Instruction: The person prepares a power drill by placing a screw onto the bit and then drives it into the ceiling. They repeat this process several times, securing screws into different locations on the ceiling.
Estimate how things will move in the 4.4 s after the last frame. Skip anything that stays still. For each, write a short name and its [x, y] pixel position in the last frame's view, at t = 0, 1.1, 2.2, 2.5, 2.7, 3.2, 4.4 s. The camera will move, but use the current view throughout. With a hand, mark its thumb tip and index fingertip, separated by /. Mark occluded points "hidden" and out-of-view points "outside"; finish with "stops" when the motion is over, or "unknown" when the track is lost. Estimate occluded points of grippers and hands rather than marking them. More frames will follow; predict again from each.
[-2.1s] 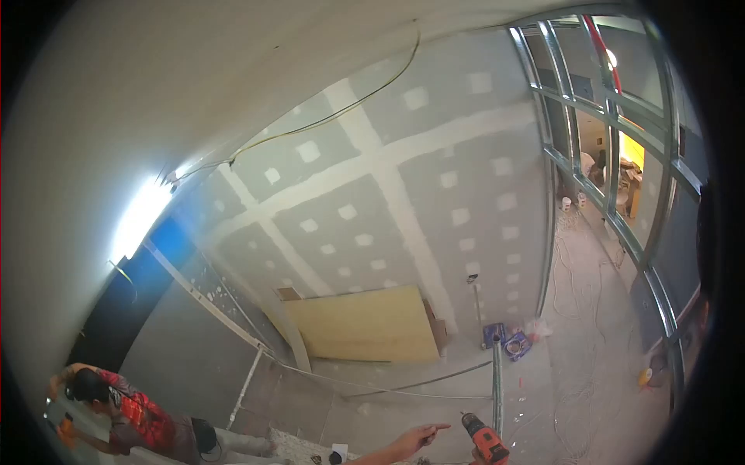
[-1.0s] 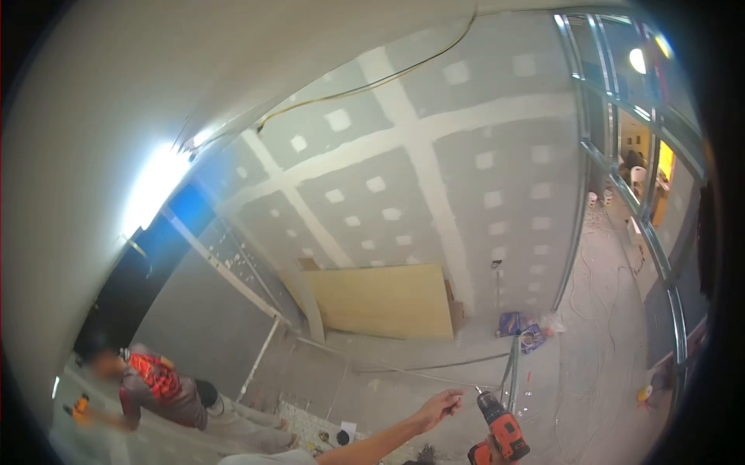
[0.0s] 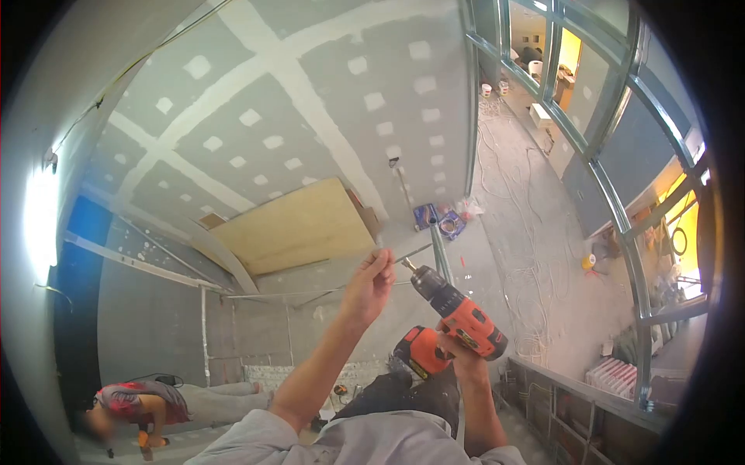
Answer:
orange and black cordless drill: [460, 320] [409, 335] [482, 317] [451, 323] [443, 333] [452, 331] [553, 103]
small black screw: hidden hidden [380, 266] [402, 262] [397, 256] [402, 258] outside
left hand: [381, 252]/[387, 257] [429, 334]/[420, 314] [390, 265]/[393, 263] [394, 257]/[401, 258] [392, 251]/[397, 247] [396, 249]/[396, 247] outside
right hand: [442, 338]/[445, 329] [422, 332]/[398, 312] [495, 307]/[479, 287] [470, 317]/[455, 299] [462, 329]/[456, 314] [455, 334]/[461, 316] [513, 61]/[535, 47]

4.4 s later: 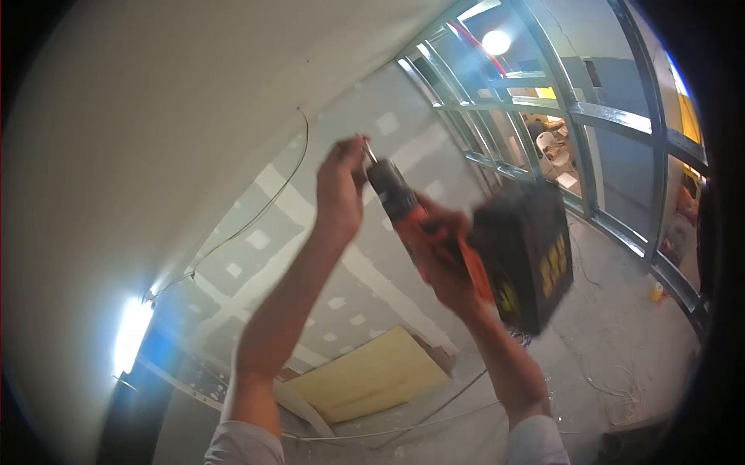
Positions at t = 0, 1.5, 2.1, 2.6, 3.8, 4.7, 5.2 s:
orange and black cordless drill: [448, 244] [383, 121] [456, 325] [453, 420] [384, 422] [369, 410] [371, 414]
small black screw: hidden hidden hidden hidden [348, 397] [312, 366] [307, 362]
left hand: [355, 139]/[364, 138] [202, 150]/[220, 129] [306, 321]/[315, 316] [428, 444]/[438, 443] [342, 397]/[348, 394] [306, 365]/[311, 362] [301, 362]/[305, 360]
right hand: [410, 236]/[422, 215] [360, 140]/[358, 119] [427, 320]/[425, 305] [432, 423]/[438, 415] [371, 425]/[374, 416] [356, 414]/[363, 404] [353, 413]/[355, 404]

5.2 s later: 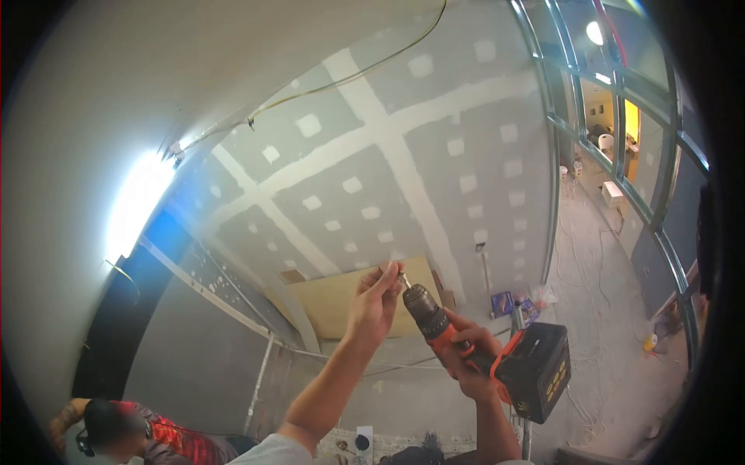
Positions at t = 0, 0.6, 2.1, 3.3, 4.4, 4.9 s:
orange and black cordless drill: [471, 355] [473, 344] [444, 93] [460, 409] hidden [439, 443]
small black screw: [399, 269] [400, 249] outside hidden hidden hidden
left hand: [390, 266]/[397, 265] [394, 247]/[397, 246] [221, 2]/[256, 16] [388, 418]/[395, 419] unknown
right hand: [444, 350]/[456, 338] [445, 340]/[456, 326] [392, 77]/[396, 58] [448, 418]/[454, 416] unknown

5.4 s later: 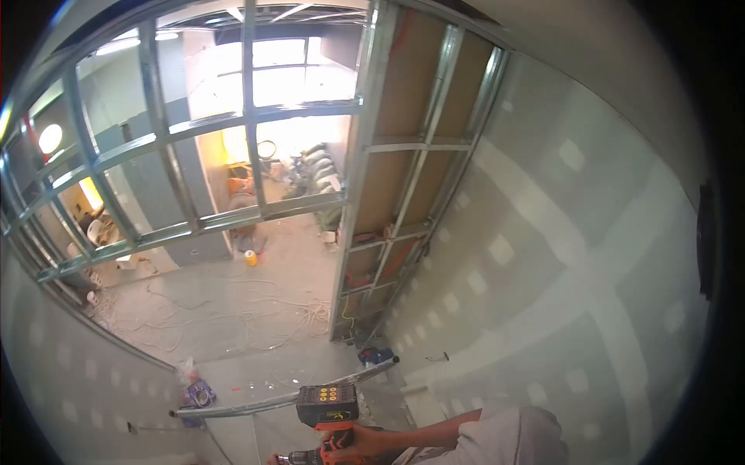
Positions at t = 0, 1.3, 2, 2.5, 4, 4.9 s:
orange and black cordless drill: [331, 432] [398, 428] [423, 407] [452, 346] [592, 181] [592, 153]
small black screw: hidden [335, 417] [373, 375] hidden [589, 93] [596, 76]
left hand: [274, 460]/[280, 461] [327, 414]/[332, 416] [367, 374]/[370, 376] [427, 287]/[429, 291] [567, 81]/[564, 71] [564, 81]/[560, 70]
right hand: [333, 455]/[327, 447] [383, 434]/[384, 428] [408, 409]/[410, 403] [439, 342]/[442, 341] [588, 158]/[590, 152] [587, 131]/[593, 130]

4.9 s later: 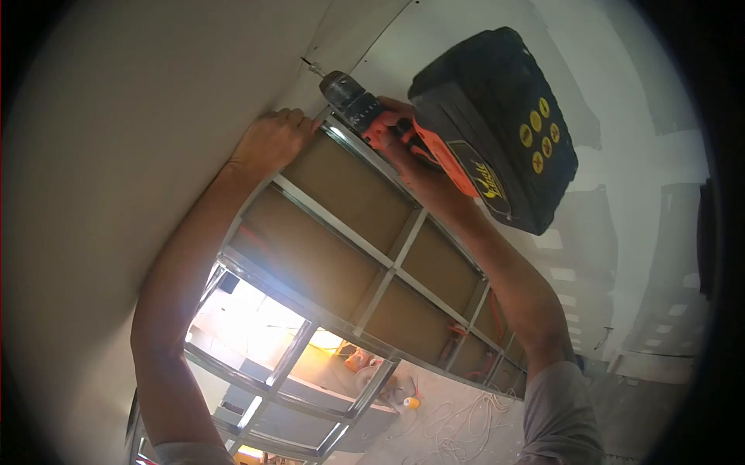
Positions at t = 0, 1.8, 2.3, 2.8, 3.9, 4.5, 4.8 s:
orange and black cordless drill: [436, 142] [605, 439] [612, 434] [604, 431] [646, 371] hidden hidden
left hand: [314, 128]/[297, 130] [562, 392]/[564, 388] [575, 383]/[578, 378] [571, 366]/[574, 366] [592, 260]/[598, 263] unknown
right hand: [389, 140]/[391, 121] [585, 440]/[582, 437] [610, 430]/[607, 425] [587, 428]/[576, 424] [621, 370]/[632, 360] unknown

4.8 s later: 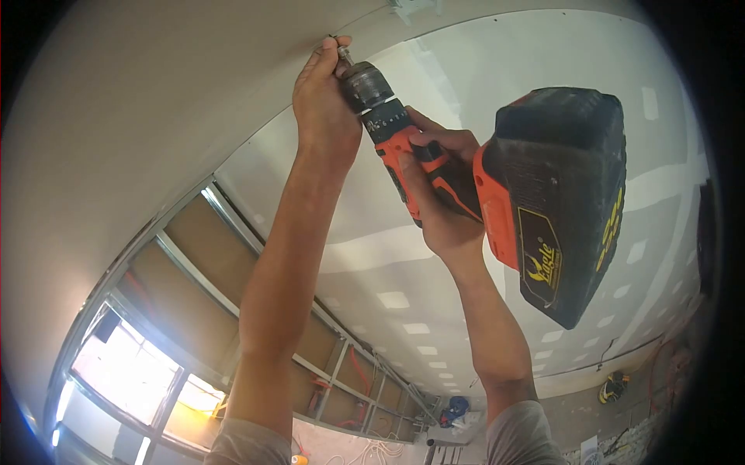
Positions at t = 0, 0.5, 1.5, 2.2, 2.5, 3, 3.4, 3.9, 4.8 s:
orange and black cordless drill: [460, 183] [449, 173] [405, 424] [330, 411] [324, 410] [290, 389] [212, 261] [205, 244] [201, 235]
small black screw: hidden hidden [319, 399] [270, 388] [268, 390] [228, 341] [172, 216] [167, 201] hidden
left hand: [326, 44]/[349, 42] [232, 168]/[263, 142] [312, 407]/[314, 405] [263, 389]/[269, 388] [264, 391]/[267, 391] [225, 344]/[230, 343] [168, 218]/[176, 214] [166, 204]/[172, 200] [120, 244]/[123, 249]
right hand: [408, 163]/[415, 146] [393, 145]/[414, 134] [380, 430]/[384, 421] [319, 417]/[318, 409] [313, 415]/[312, 406] [273, 385]/[270, 374] [196, 267]/[198, 256] [191, 250]/[188, 243] [196, 254]/[197, 245]

